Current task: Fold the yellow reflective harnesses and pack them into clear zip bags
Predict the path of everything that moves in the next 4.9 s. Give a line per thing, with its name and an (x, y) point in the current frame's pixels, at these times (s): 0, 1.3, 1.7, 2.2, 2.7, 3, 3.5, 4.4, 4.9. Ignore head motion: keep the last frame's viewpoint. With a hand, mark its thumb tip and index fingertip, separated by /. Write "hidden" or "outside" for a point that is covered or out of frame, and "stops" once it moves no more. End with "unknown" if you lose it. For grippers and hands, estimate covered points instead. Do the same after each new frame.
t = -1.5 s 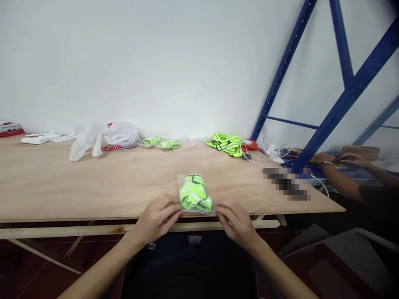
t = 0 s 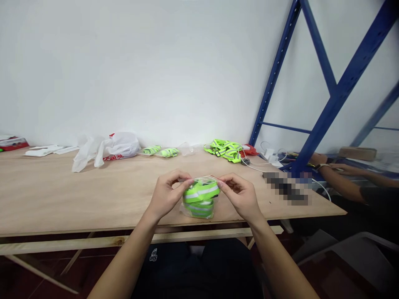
clear zip bag with folded yellow harness: (200, 198) (199, 203) (201, 206) (201, 208) (201, 207) (202, 208) (202, 204) stops
left hand: (193, 180)/(193, 183) (202, 188)/(201, 192) (205, 194)/(205, 196) (205, 194)/(205, 197) (206, 195)/(206, 197) (205, 194)/(205, 195) (201, 190)/(203, 189) (206, 192)/(205, 188) (206, 189)/(204, 190)
right hand: (217, 182)/(217, 184) (212, 189)/(211, 188) (212, 192)/(213, 195) (211, 192)/(211, 196) (209, 193)/(209, 197) (212, 192)/(210, 195) (220, 186)/(217, 191) (216, 189)/(217, 189) (216, 185)/(213, 188)

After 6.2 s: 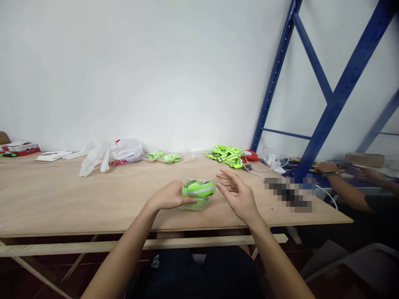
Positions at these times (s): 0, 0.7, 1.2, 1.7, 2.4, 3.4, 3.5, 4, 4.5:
clear zip bag with folded yellow harness: (198, 193) (166, 170) (162, 165) stops
left hand: (195, 200)/(200, 188) (174, 177)/(171, 179) (168, 173)/(167, 175) (170, 173)/(170, 174) (175, 176)/(173, 179) stops
right hand: (219, 184)/(220, 173) (215, 191)/(211, 187) (216, 198)/(214, 196) (215, 198)/(214, 198) (213, 196)/(213, 195) (186, 165)/(185, 165) (185, 165)/(184, 164) (210, 172)/(207, 170) (230, 171)/(232, 167)

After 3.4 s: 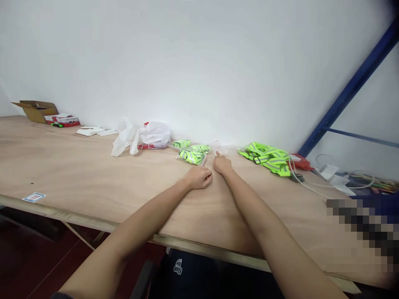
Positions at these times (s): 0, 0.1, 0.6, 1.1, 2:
empty clear zip bag: (219, 152) (219, 152) (228, 159) stops
yellow reflective harness: (265, 157) (265, 157) (265, 157) (266, 157) (263, 175)
yellow reflective harness: (270, 158) (270, 158) (270, 158) (271, 159) (268, 171)
left hand: (210, 177)/(207, 180) (210, 177)/(206, 181) (209, 174)/(205, 179) (209, 174)/(205, 179) (214, 179)/(216, 176)
right hand: (216, 162)/(214, 160) (216, 161)/(214, 159) (249, 175)/(243, 172) (273, 179)/(275, 174) (262, 217)/(260, 219)

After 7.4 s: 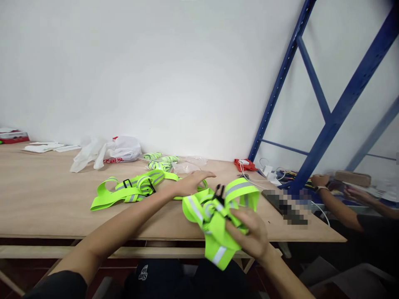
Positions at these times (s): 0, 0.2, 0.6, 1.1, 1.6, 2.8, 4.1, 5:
yellow reflective harness: (137, 188) (137, 188) (137, 188) (146, 186) (164, 190) (185, 188) (183, 195) (187, 196)
yellow reflective harness: (219, 216) (201, 203) (224, 158) (227, 162) stops
left hand: (213, 195)/(220, 177) (192, 179)/(197, 170) (183, 169)/(188, 166) (163, 178)/(161, 167) (176, 192)/(179, 184) (172, 153)/(177, 158) unknown
right hand: (230, 217)/(228, 212) (210, 210)/(201, 213) (224, 150)/(225, 147) (201, 179)/(198, 168) (213, 205)/(208, 205) (242, 201)/(241, 195) (218, 215)/(219, 210) (225, 203)/(217, 200)

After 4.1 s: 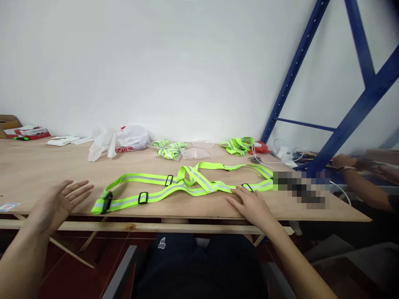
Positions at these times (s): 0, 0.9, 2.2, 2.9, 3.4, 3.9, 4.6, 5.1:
yellow reflective harness: (193, 179) (196, 180) (200, 182) (203, 180) (202, 180) (199, 180) stops
right hand: (228, 197)/(230, 193) (236, 186)/(228, 183) (228, 199)/(222, 196) (233, 189)/(231, 193) (234, 188)/(231, 189) (234, 191)/(231, 193) (234, 191)/(234, 194) (246, 195)/(241, 192)

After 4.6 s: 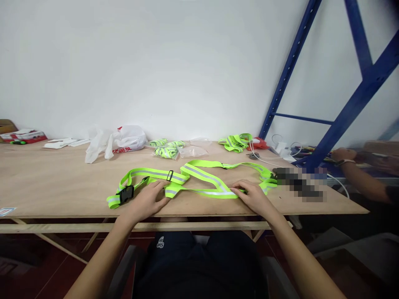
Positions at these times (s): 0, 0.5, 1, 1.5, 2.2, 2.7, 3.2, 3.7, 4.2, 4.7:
yellow reflective harness: (196, 178) (195, 177) (194, 176) (192, 177) (189, 176) (190, 173) (190, 176) (189, 175) stops
left hand: (169, 196)/(172, 184) (165, 196)/(165, 183) (160, 186)/(161, 185) (155, 186)/(155, 184) (138, 186)/(144, 177) (137, 188)/(145, 184) (138, 188)/(145, 184) (138, 188)/(144, 184) (136, 183)/(141, 179) (130, 182)/(126, 182)
right hand: (232, 188)/(232, 191) (244, 191)/(240, 188) (247, 185)/(245, 189) (244, 189)/(244, 184) (262, 190)/(251, 180) (271, 180)/(269, 176) (280, 178)/(272, 179) (262, 182)/(259, 174) (258, 182)/(252, 175) (259, 186)/(256, 184)

